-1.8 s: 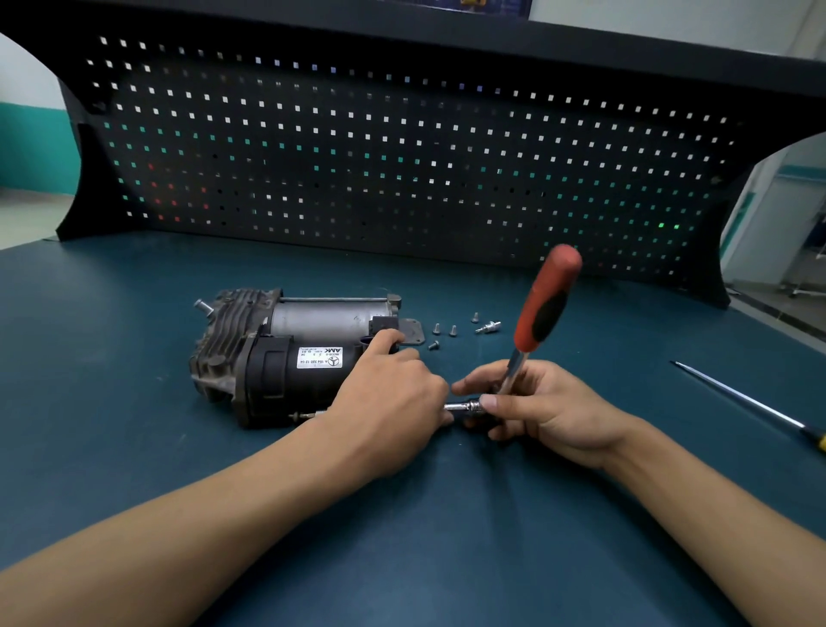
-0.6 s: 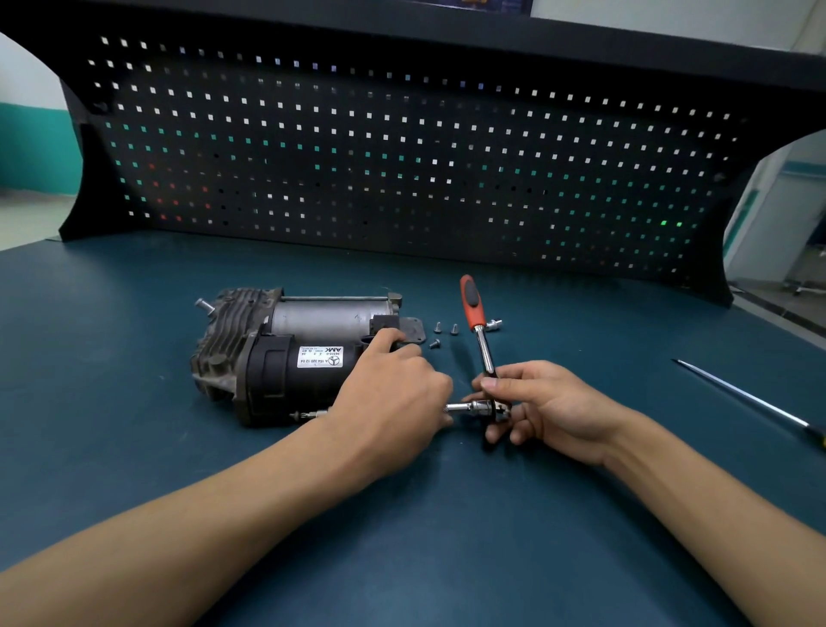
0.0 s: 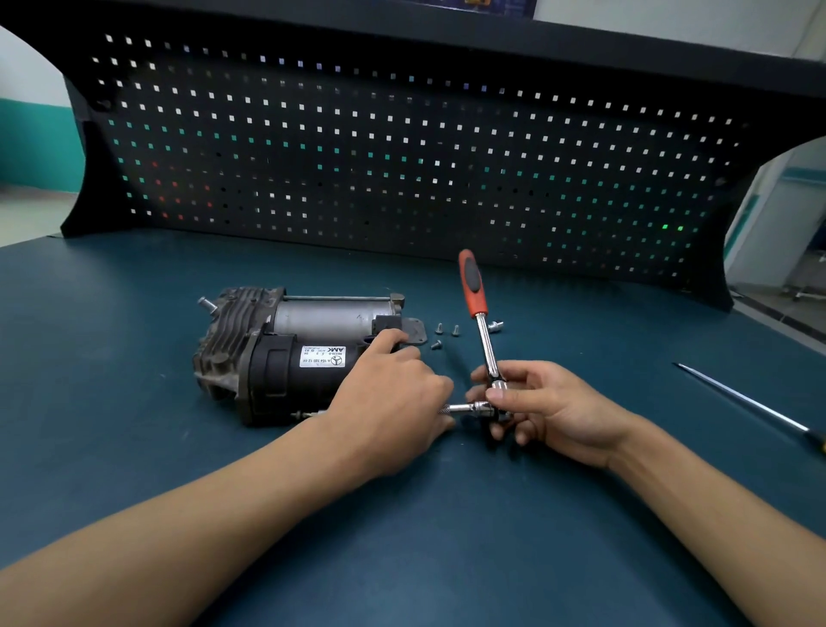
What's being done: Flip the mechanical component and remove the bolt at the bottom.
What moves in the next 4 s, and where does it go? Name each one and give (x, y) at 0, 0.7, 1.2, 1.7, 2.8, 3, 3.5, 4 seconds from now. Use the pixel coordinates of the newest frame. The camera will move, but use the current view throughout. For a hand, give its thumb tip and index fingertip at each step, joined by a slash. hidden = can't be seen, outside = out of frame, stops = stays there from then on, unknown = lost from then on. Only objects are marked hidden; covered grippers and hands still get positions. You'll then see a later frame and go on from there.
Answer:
red-handled ratchet wrench with extension: (485, 336) (518, 413) (519, 384) (507, 333) (520, 376) (521, 406) (515, 347) (504, 330)
left hand: (457, 412)/(428, 401) (459, 402)/(427, 398) (460, 403)/(436, 392) (459, 406)/(434, 388) (460, 402)/(430, 406) (439, 398)/(420, 406) (451, 397)/(423, 403) (455, 398)/(424, 401)
right hand: (485, 399)/(471, 381) (482, 433)/(463, 402) (472, 416)/(459, 385) (479, 370)/(458, 383) (477, 427)/(472, 402) (480, 436)/(478, 422) (476, 383)/(460, 389) (481, 366)/(463, 384)

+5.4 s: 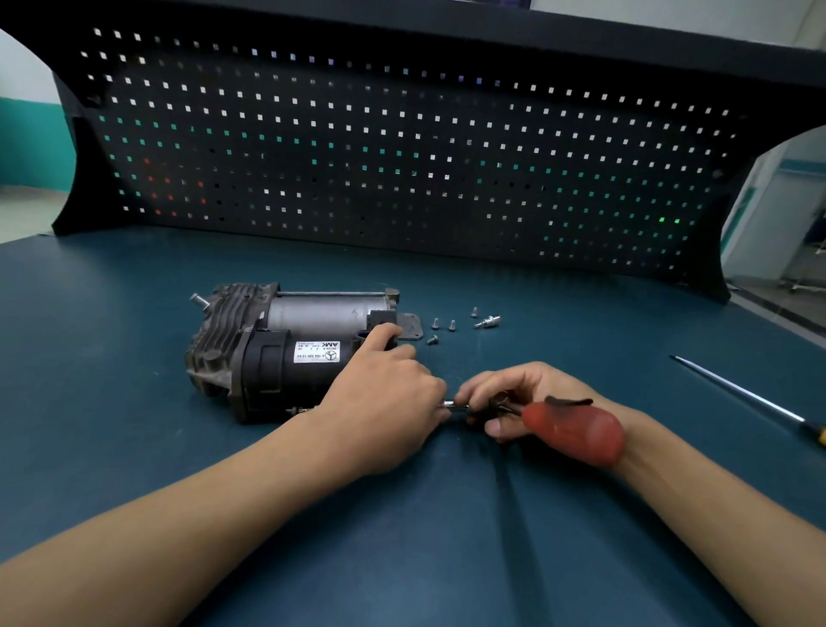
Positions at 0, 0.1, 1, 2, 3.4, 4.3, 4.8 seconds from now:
red-handled ratchet wrench with extension: (516, 410) (514, 403) (483, 342) (518, 376) (520, 388) (498, 324) (481, 344)
right hand: (481, 431)/(470, 413) (481, 426)/(467, 405) (480, 376)/(469, 387) (466, 403)/(452, 394) (479, 439)/(471, 406) (480, 368)/(460, 373) (481, 369)/(469, 387)

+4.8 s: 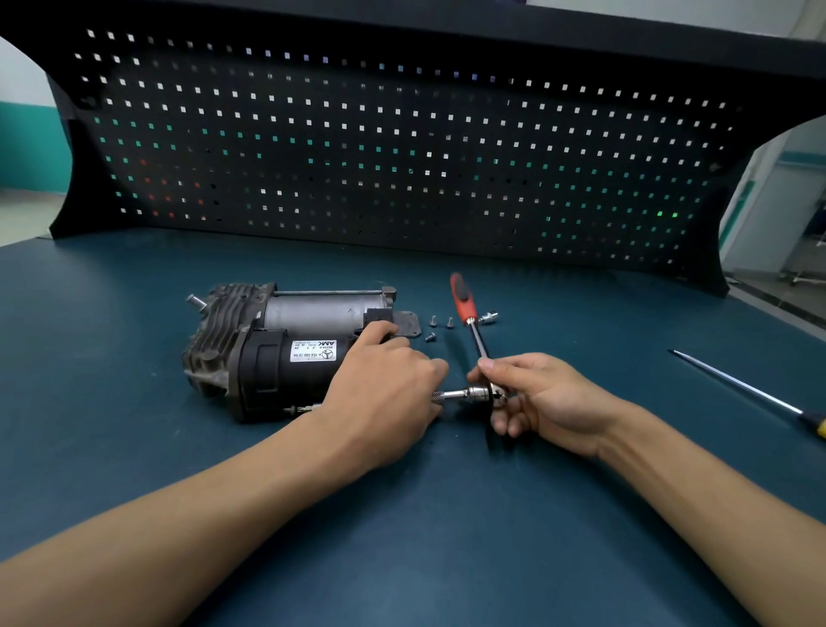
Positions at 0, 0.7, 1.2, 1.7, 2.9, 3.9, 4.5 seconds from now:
red-handled ratchet wrench with extension: (478, 340) (503, 349) (512, 384) (498, 323) (500, 329) (513, 348) (486, 332)
left hand: (445, 397)/(425, 385) (449, 407)/(420, 393) (452, 399)/(420, 388) (451, 401)/(429, 389) (448, 410)/(418, 396) (443, 395)/(416, 405) (446, 395)/(418, 398)
right hand: (477, 365)/(466, 383) (477, 405)/(466, 387) (472, 413)/(457, 390) (475, 361)/(456, 376) (477, 420)/(466, 382) (473, 402)/(457, 372) (480, 356)/(468, 372)

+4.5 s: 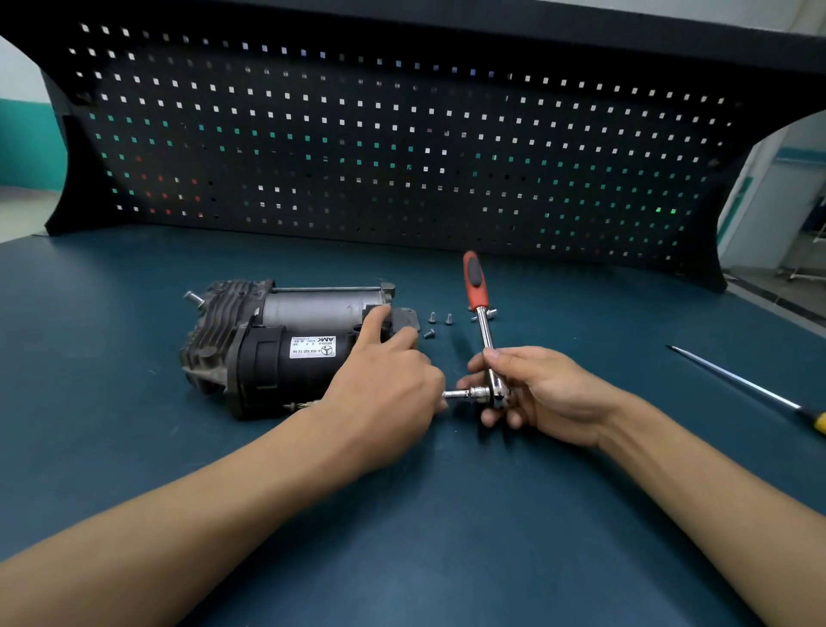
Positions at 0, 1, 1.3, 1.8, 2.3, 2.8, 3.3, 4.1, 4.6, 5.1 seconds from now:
red-handled ratchet wrench with extension: (485, 328) (513, 369) (504, 333) (488, 327) (481, 338) (515, 415) (511, 373) (485, 336) (479, 347) (489, 319)
right hand: (479, 352)/(467, 368) (480, 404)/(464, 388) (478, 372)/(455, 369) (473, 365)/(462, 374) (479, 386)/(464, 371) (494, 433)/(478, 408) (478, 407)/(456, 385) (476, 368)/(471, 378) (469, 372)/(468, 387) (480, 396)/(465, 361)

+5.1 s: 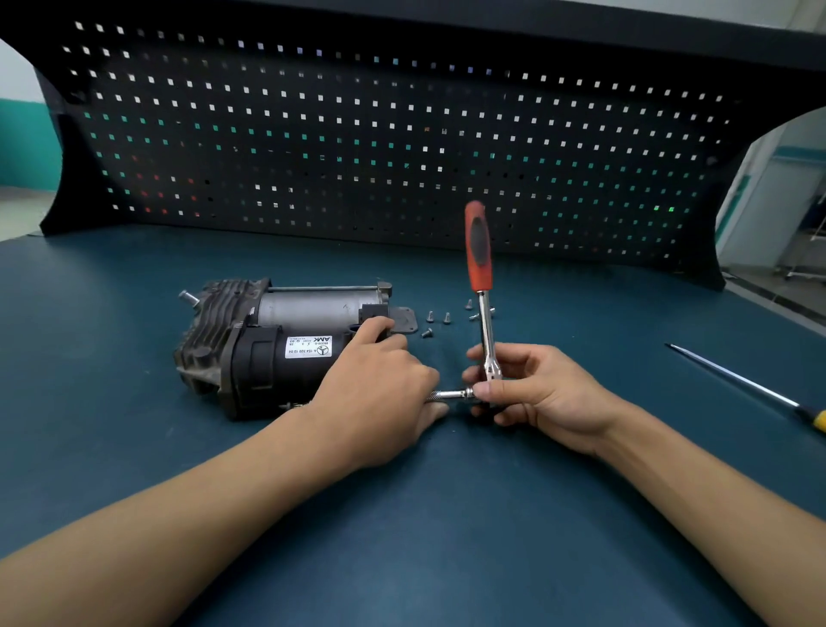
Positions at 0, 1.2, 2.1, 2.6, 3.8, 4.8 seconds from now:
red-handled ratchet wrench with extension: (487, 318) (517, 390) (476, 342) (478, 328) (503, 346) (486, 327)
right hand: (478, 395)/(463, 360) (476, 432)/(453, 385) (475, 359)/(468, 379) (477, 380)/(464, 375) (476, 388)/(456, 378) (474, 372)/(462, 376)

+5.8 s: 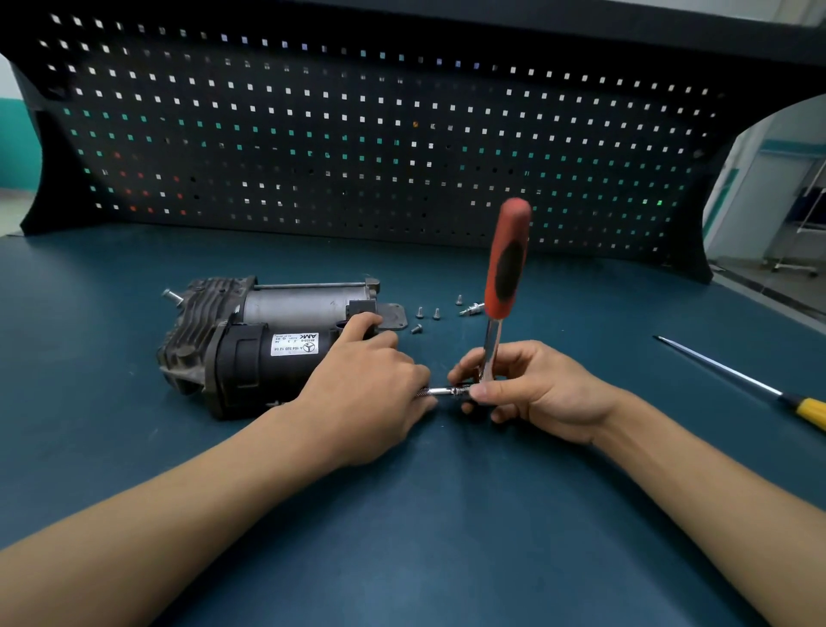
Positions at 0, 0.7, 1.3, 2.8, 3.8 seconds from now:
red-handled ratchet wrench with extension: (493, 336) (490, 317) (474, 324) (483, 328) (479, 329)
left hand: (438, 387)/(404, 391) (435, 383)/(405, 390) (437, 390)/(409, 387) (280, 403)/(308, 319) (290, 404)/(307, 319)
right hand: (469, 398)/(454, 375) (462, 360)/(447, 366) (461, 360)/(456, 372) (474, 361)/(467, 365) (471, 362)/(459, 361)

